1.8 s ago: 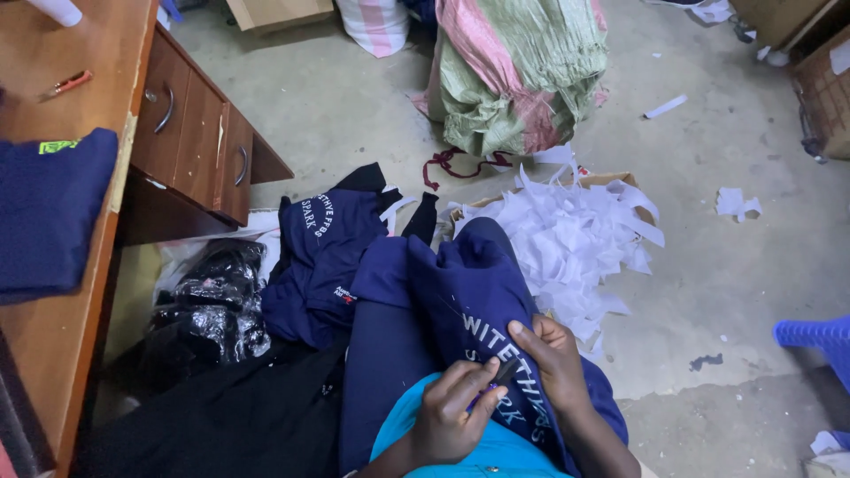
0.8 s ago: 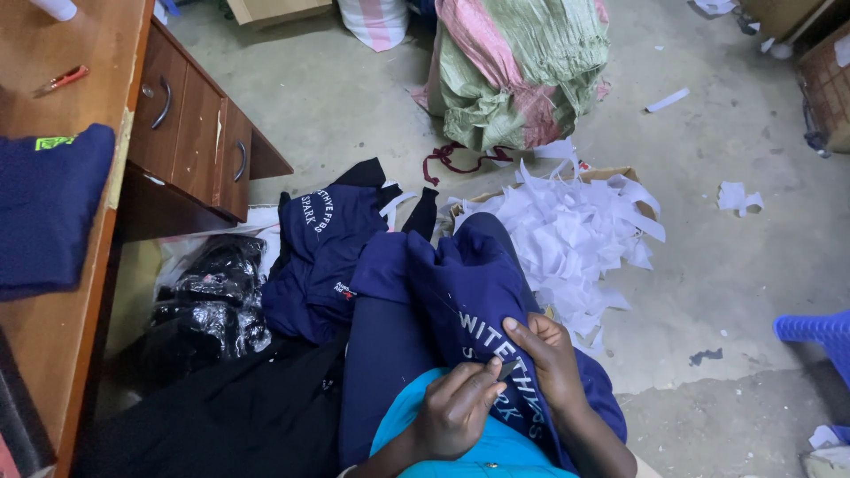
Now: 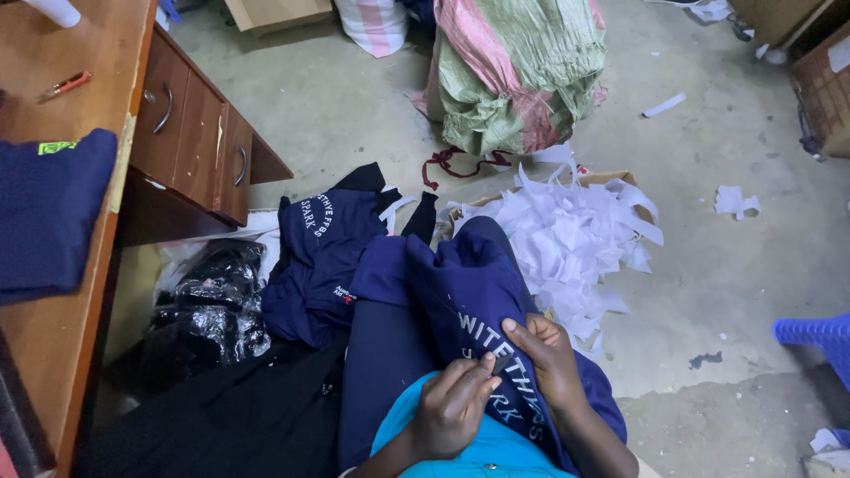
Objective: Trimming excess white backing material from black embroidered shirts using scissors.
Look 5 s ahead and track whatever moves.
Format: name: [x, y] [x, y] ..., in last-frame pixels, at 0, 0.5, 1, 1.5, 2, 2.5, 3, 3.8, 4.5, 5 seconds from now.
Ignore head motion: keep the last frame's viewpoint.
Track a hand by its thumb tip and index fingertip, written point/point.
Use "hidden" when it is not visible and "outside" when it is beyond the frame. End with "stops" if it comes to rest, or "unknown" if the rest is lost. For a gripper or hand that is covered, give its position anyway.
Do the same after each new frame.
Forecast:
purple-handled thread snips: [494, 370] [495, 364] [489, 361] [488, 360] [485, 355] [487, 361] [489, 355] [484, 354] [498, 370] [498, 367]
left hand: [494, 383]/[491, 357] [496, 379]/[493, 347] [490, 375]/[487, 343] [488, 371]/[487, 341] [486, 368]/[483, 338] [486, 371]/[485, 342] [482, 366]/[488, 342] [481, 365]/[480, 339] [497, 381]/[496, 352] [495, 376]/[499, 355]
right hand: [510, 326]/[533, 350] [526, 334]/[496, 342] [511, 325]/[504, 334] [509, 323]/[504, 335] [507, 325]/[502, 335] [508, 323]/[505, 335] [505, 324]/[504, 340] [505, 326]/[499, 337] [506, 313]/[509, 338] [502, 314]/[502, 336]

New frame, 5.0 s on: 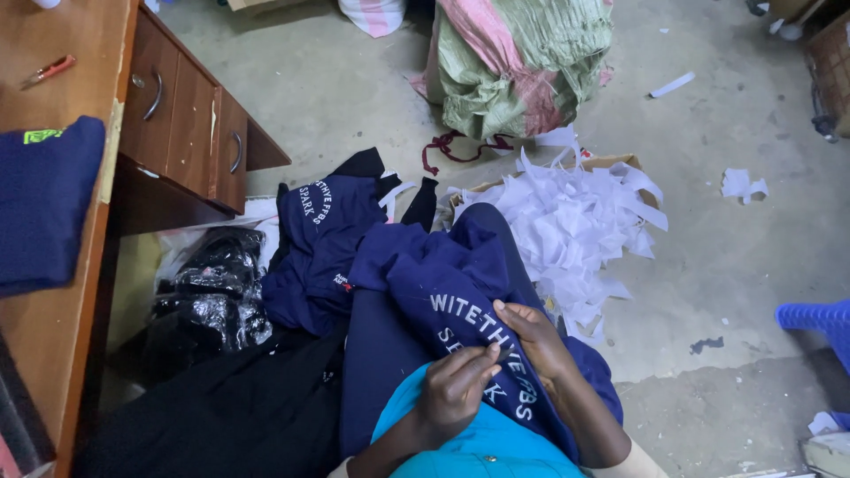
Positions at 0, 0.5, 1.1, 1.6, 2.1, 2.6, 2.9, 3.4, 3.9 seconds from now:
purple-handled thread snips: [495, 360] [489, 356] [473, 361] [493, 354] [492, 354] [492, 350] [487, 350] [491, 351] [494, 347]
left hand: [492, 369]/[496, 348] [486, 366]/[489, 342] [486, 362]/[484, 334] [491, 368]/[489, 341] [487, 368]/[489, 340] [485, 361]/[489, 343] [482, 361]/[482, 339] [492, 365]/[492, 341] [494, 361]/[492, 336]
right hand: [500, 305]/[500, 327] [499, 307]/[507, 335] [525, 354]/[517, 361] [516, 334]/[506, 334] [516, 332]/[507, 333] [512, 333]/[503, 337] [509, 334]/[500, 339] [520, 305]/[515, 316] [520, 299]/[515, 312]

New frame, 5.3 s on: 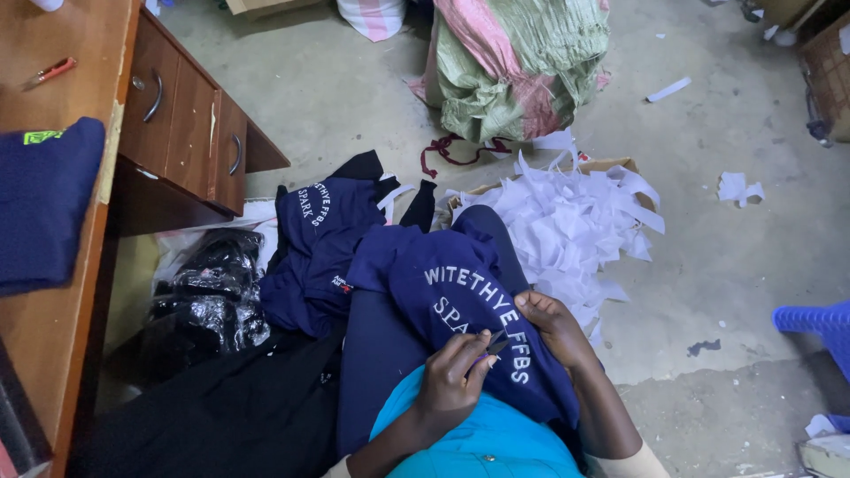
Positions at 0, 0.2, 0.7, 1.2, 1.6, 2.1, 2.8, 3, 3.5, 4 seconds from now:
purple-handled thread snips: [491, 347] [493, 348] [486, 345] [471, 344] [493, 352] [491, 352] [492, 352] [493, 353] [495, 343] [491, 344]
left hand: [490, 359]/[490, 337] [493, 359]/[491, 334] [486, 355]/[484, 333] [482, 347]/[480, 322] [496, 361]/[495, 334] [496, 359]/[495, 334] [494, 361]/[495, 337] [497, 361]/[496, 336] [493, 354]/[491, 332] [490, 357]/[489, 335]
right hand: [520, 303]/[513, 312] [517, 308]/[509, 310] [516, 311]/[509, 313] [543, 362]/[537, 360] [531, 327]/[527, 330] [529, 327]/[527, 329] [527, 328]/[525, 330] [524, 330]/[519, 332] [524, 329]/[520, 326] [524, 335]/[523, 337]

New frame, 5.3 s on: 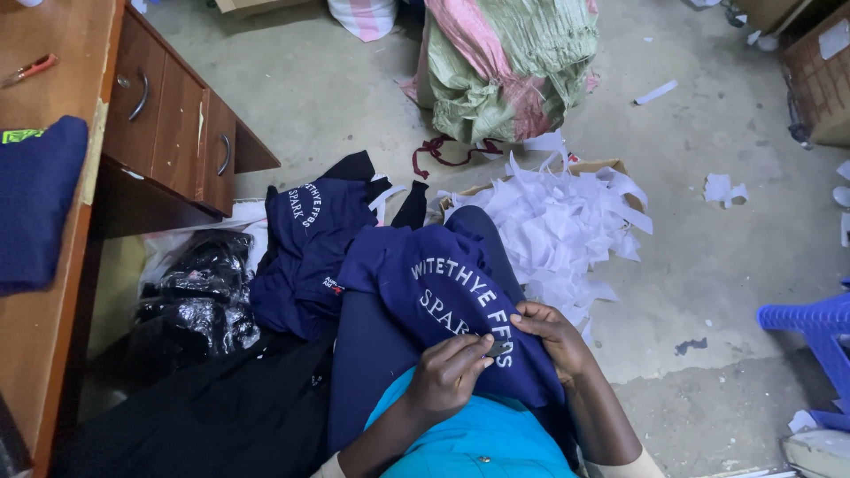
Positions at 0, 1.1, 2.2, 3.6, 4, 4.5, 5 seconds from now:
navy shirt with white embroidered lettering: [452, 299] [453, 306] [453, 296] [451, 296] [448, 297] [458, 304] [471, 291]
purple-handled thread snips: [493, 351] [473, 341] [493, 360] [491, 359] [485, 354] [438, 344] [452, 360]
left hand: [486, 359]/[491, 341] [477, 349]/[475, 326] [490, 366]/[495, 346] [485, 367]/[492, 348] [477, 360]/[483, 343] [458, 345]/[459, 321] [462, 371]/[457, 340]
right hand: [516, 321]/[512, 318] [513, 362]/[500, 339] [514, 324]/[511, 324] [512, 328]/[508, 325] [507, 328]/[503, 326] [524, 334]/[509, 324] [545, 326]/[521, 316]

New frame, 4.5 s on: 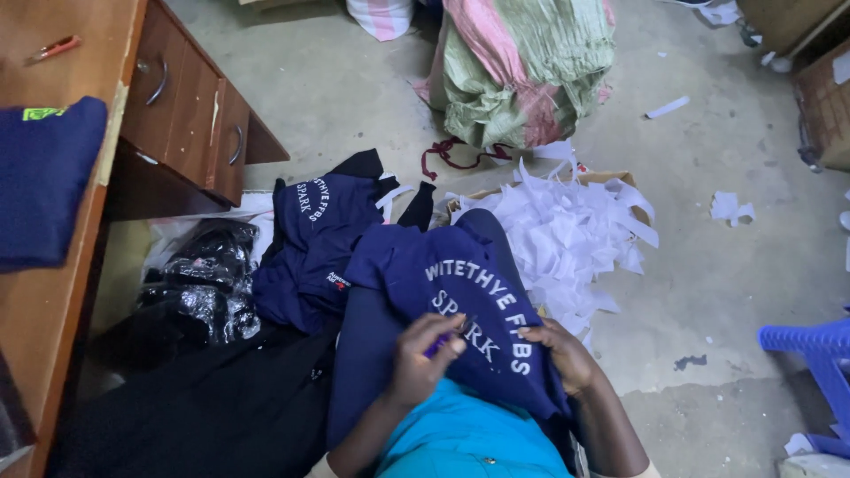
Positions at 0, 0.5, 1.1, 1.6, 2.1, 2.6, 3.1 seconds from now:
navy shirt with white embroidered lettering: [461, 304] [473, 291] [463, 303] [471, 298] stops
purple-handled thread snips: [441, 343] [455, 359] [456, 357] [466, 365] stops
left hand: [462, 345]/[463, 320] [465, 371]/[461, 340] [470, 363]/[471, 339] [476, 375]/[473, 342] [475, 374]/[473, 342] [475, 371]/[472, 343] [465, 368]/[466, 347]
right hand: [526, 336]/[511, 326] [547, 329]/[522, 318] [504, 361]/[493, 330] [530, 357]/[518, 338] [533, 356]/[513, 337] stops

